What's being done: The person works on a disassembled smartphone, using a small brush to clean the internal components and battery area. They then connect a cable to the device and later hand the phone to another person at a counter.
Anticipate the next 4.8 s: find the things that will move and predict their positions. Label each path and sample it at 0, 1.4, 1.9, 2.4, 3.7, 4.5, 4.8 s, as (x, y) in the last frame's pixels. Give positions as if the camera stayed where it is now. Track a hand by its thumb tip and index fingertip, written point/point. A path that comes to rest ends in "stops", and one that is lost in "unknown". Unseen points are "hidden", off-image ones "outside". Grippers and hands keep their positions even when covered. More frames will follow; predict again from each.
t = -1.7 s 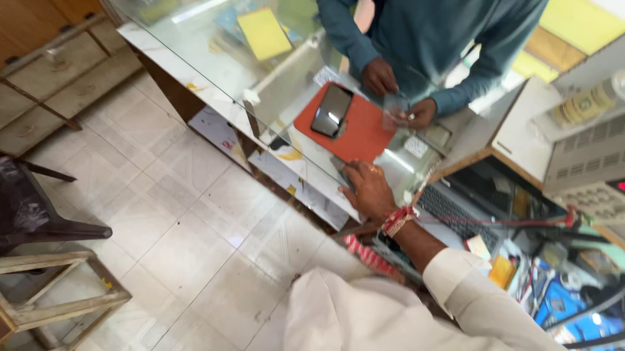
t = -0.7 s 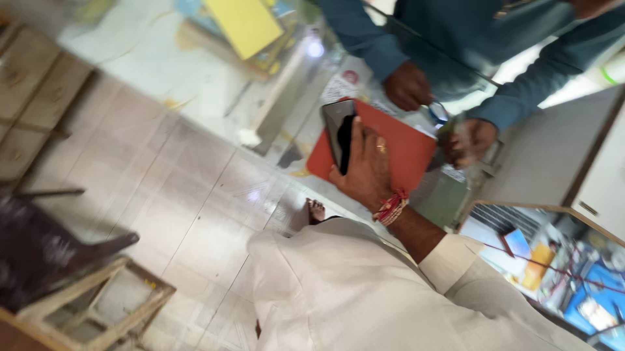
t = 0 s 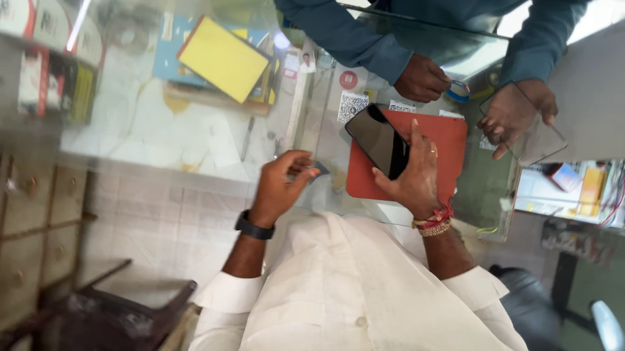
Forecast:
dark smartphone: (378, 140) (620, 199) (613, 219) outside (600, 162) (557, 200) (545, 196)
black-rimmed clear phone case: (378, 140) (551, 184) (536, 199) (527, 181) (488, 156) (467, 178) (461, 180)
left hand: (315, 169)/(310, 152) (407, 163)/(414, 157) (412, 165)/(417, 156) (406, 134)/(407, 126) (408, 134)/(413, 119) (396, 149)/(409, 137) (399, 145)/(413, 136)
right hand: (375, 171)/(416, 119) (461, 189)/(488, 165) (415, 199)/(475, 161) (406, 191)/(478, 149) (400, 182)/(452, 144) (408, 195)/(443, 158) (421, 202)/(443, 159)

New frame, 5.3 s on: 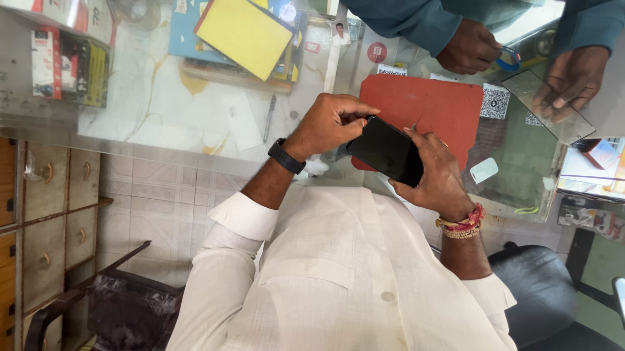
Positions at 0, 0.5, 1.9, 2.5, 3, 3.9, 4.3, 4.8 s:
dark smartphone: (387, 151) (381, 159) (451, 168) (408, 150) (426, 157) (442, 171) (445, 175) (436, 183)
black-rimmed clear phone case: (387, 151) (375, 162) (289, 139) (343, 149) stops
left hand: (363, 122)/(378, 111) (355, 127)/(372, 124) (253, 137)/(240, 125) (388, 195)/(375, 142) (395, 194)/(389, 148) (410, 217)/(402, 164) (412, 219)/(404, 165) (401, 215)/(405, 165)
right hand: (394, 179)/(406, 129) (392, 188)/(400, 137) (496, 137)/(495, 101) (428, 152)/(443, 130) (463, 176)/(469, 146) (450, 195)/(482, 138) (454, 197)/(483, 140) (441, 205)/(482, 155)

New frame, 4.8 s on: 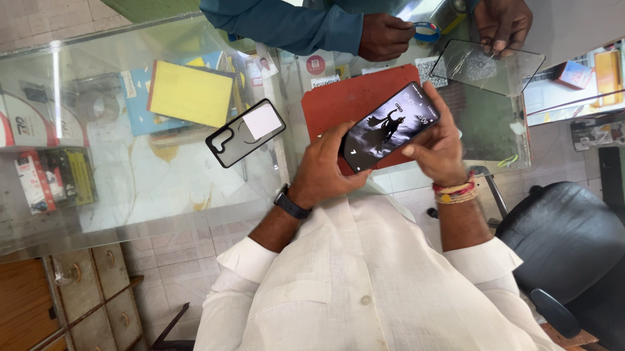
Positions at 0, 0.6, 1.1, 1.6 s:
dark smartphone: (390, 127) (367, 123) (363, 138) (358, 142)
left hand: (368, 169)/(352, 121) (350, 166)/(340, 126) (328, 169)/(368, 166) (336, 177)/(339, 150)
right hand: (402, 146)/(428, 81) (383, 137)/(395, 83) (398, 121)/(395, 105) (384, 140)/(387, 106)

